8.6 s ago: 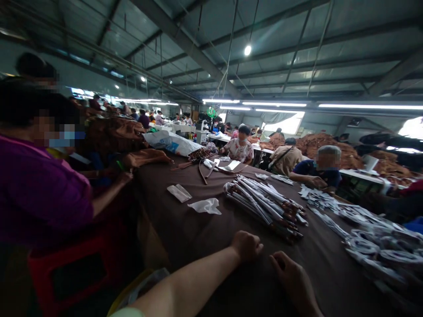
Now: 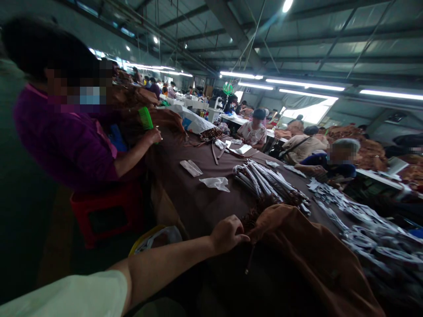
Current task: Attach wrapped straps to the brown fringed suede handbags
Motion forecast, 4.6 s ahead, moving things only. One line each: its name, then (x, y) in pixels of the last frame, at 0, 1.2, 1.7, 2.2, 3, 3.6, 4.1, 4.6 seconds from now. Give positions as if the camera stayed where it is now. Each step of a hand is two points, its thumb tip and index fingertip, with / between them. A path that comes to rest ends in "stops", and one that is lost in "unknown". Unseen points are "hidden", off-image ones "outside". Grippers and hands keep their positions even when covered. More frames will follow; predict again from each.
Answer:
brown fringed suede handbag: (309, 260) outside (227, 302) (242, 316) (231, 311) outside outside outside
left hand: (250, 241)/(243, 232) (285, 208)/(279, 215) (256, 268)/(255, 260) (268, 303)/(260, 268) (258, 287)/(254, 281) (252, 310)/(252, 296) (248, 308)/(249, 296) outside/(249, 288)

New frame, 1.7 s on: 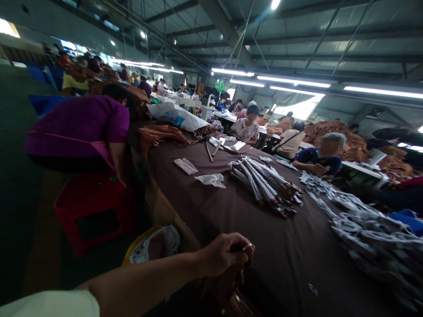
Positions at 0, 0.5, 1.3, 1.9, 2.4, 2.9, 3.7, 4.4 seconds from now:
brown fringed suede handbag: (228, 295) (243, 307) (232, 303) (223, 313) outside outside stops
left hand: (255, 259)/(253, 252) (268, 292)/(259, 259) (257, 278)/(253, 273) (252, 301)/(252, 287) (249, 299)/(249, 287) (244, 314)/(249, 280) (240, 302)/(247, 291) (243, 297)/(242, 289)

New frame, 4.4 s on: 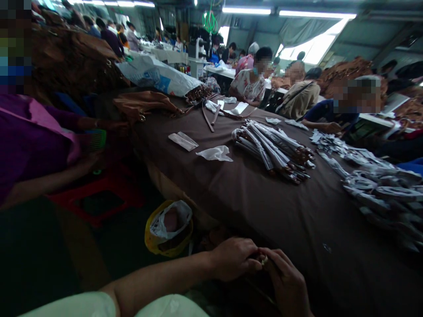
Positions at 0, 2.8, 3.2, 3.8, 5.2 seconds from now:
brown fringed suede handbag: (245, 292) (220, 238) (255, 297) (251, 301) (250, 299)
brown strap in white wrapping: hidden (295, 197) (321, 268) (286, 283) (291, 316)
left hand: (262, 269)/(260, 259) (259, 267)/(265, 255) (259, 271)/(267, 259) (262, 273)/(268, 262) (263, 274)/(262, 266)
right hand: (265, 258)/(258, 252) (260, 175)/(258, 176) (273, 254)/(277, 262) (269, 270)/(269, 281) (269, 263)/(272, 282)

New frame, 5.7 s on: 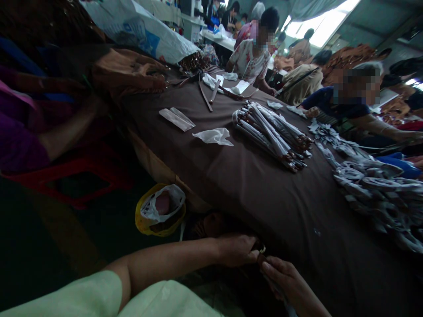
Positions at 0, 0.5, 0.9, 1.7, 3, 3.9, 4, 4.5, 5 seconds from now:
brown fringed suede handbag: (241, 280) (243, 282) (242, 285) (241, 291) (247, 296) (250, 304) (250, 306) (245, 301) (247, 297)
brown strap in white wrapping: (288, 305) (285, 303) (284, 302) (275, 287) (283, 311) outside outside outside (278, 281)
left hand: (261, 257)/(260, 247) (259, 262)/(265, 244) (264, 267)/(266, 252) (262, 268)/(255, 264) (259, 275)/(253, 264) (257, 283)/(251, 274) (256, 286)/(251, 272) (263, 293)/(261, 271) (253, 265)/(250, 254)
right hand: (262, 261)/(266, 275) (262, 258)/(265, 273) (264, 259)/(265, 272) (260, 267)/(260, 282) (261, 261)/(263, 280) (256, 272)/(265, 294) (255, 270)/(263, 294) (246, 264)/(247, 258) outside/(280, 302)

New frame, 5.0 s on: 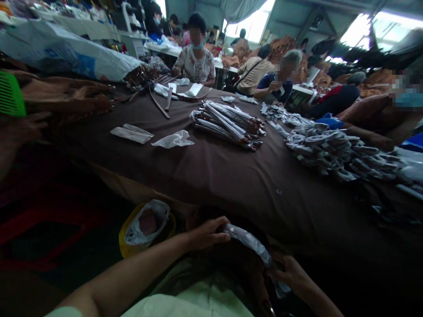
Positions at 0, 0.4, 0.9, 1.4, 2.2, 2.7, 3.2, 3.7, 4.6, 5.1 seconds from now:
brown fringed suede handbag: (241, 269) (241, 269) (241, 269) (241, 269) (252, 289) (258, 280) (243, 248) (245, 250) (237, 249) (232, 253)
brown strap in white wrapping: (255, 244) (266, 255) (250, 263) (250, 273) (224, 282) (233, 261) (240, 234) (220, 243) (230, 254) (234, 259)
left hand: (230, 239)/(229, 232) (233, 242)/(237, 214) (277, 266)/(269, 271) (296, 287)/(283, 283) (285, 266)/(281, 278) (311, 270)/(306, 282) (313, 243)/(297, 232) (282, 231)/(275, 229) (292, 229)/(273, 231) (285, 233)/(269, 232)
right hand: (268, 269)/(264, 260) (294, 271)/(302, 276) (331, 261)/(312, 246) (314, 256)/(304, 260) outside/(258, 315) (303, 289)/(292, 258) (294, 243)/(284, 230) (287, 245)/(279, 234) (274, 237)/(269, 224) (269, 236)/(263, 223)

